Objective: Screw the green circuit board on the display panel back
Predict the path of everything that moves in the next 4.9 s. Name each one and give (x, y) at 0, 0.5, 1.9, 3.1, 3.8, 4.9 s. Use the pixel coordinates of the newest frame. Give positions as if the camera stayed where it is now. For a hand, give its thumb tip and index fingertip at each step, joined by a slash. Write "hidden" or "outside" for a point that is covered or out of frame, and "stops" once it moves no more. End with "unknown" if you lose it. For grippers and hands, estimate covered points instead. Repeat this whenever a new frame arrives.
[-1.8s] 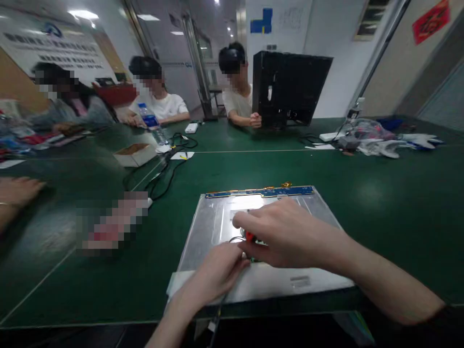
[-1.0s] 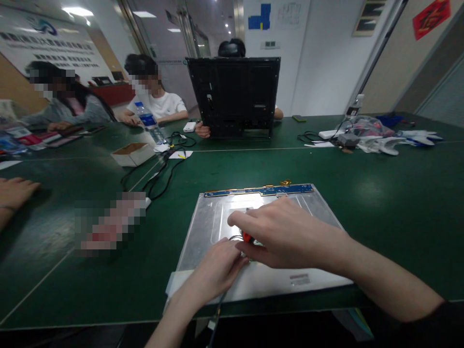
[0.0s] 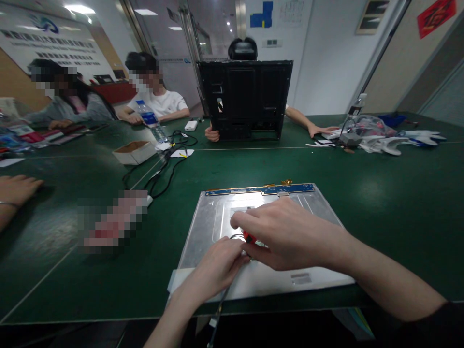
orange and black screwdriver: (248, 237) (252, 234) (253, 232) (255, 234) (264, 221) (330, 189)
left hand: (244, 256)/(247, 259) (246, 255)/(248, 258) (247, 256)/(251, 258) (247, 256)/(251, 258) (246, 258)/(250, 257) (247, 207)/(248, 211)
right hand: (248, 244)/(243, 236) (250, 241)/(246, 233) (251, 237)/(248, 231) (251, 238)/(251, 233) (258, 227)/(259, 219) (328, 188)/(333, 189)

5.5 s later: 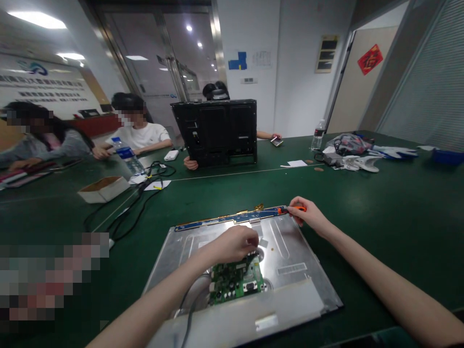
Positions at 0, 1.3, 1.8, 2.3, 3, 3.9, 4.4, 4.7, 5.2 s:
orange and black screwdriver: (291, 210) (285, 217) (284, 217) (282, 208) (255, 223) (252, 226) (254, 228) stops
left hand: (251, 248)/(254, 252) (254, 254)/(254, 257) (258, 260)/(257, 256) (253, 258)/(257, 258) (253, 257)/(257, 256) stops
right hand: (286, 208)/(291, 209) (283, 216)/(287, 216) (283, 217)/(287, 214) (277, 203)/(284, 200) (249, 233)/(250, 225) (251, 236)/(247, 228) (249, 233)/(252, 228) (254, 236)/(251, 229) (252, 237)/(256, 231)

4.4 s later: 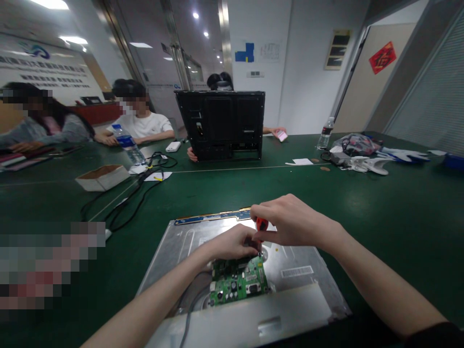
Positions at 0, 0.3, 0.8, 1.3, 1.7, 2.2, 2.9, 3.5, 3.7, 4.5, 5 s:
right hand: (256, 232)/(259, 226) (262, 235)/(259, 227) (260, 236)/(264, 230) (260, 233)/(261, 229) (268, 236)/(261, 231) (268, 237)/(259, 231) (269, 234)/(263, 226) (266, 233)/(259, 226) (263, 234)/(259, 227) (266, 237)/(256, 230) (267, 237)/(260, 232)

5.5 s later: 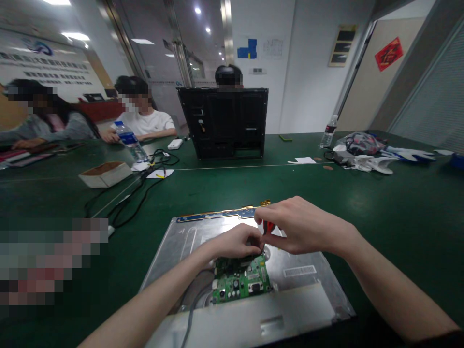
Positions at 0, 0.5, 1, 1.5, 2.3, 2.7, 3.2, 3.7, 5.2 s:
right hand: (267, 237)/(266, 233) (268, 232)/(262, 227) (273, 237)/(264, 232) (270, 238)/(261, 230) (266, 231)/(264, 228) (270, 233)/(261, 228) (274, 236)/(260, 227) stops

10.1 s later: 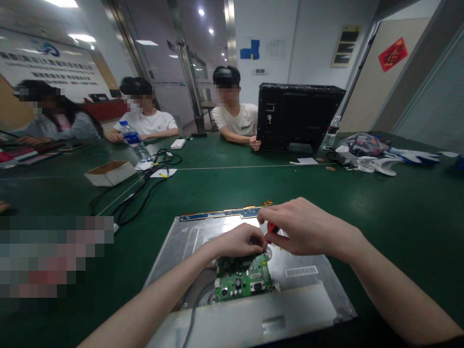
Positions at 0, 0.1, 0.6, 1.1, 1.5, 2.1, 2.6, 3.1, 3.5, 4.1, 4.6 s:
right hand: (269, 234)/(267, 232) (271, 236)/(267, 231) (270, 234)/(266, 229) (268, 232)/(265, 229) (274, 237)/(265, 234) (273, 236)/(265, 233) (272, 239)/(266, 233) (268, 235)/(267, 231) (269, 233)/(266, 231) (267, 231)/(266, 230) (261, 229)/(268, 227)

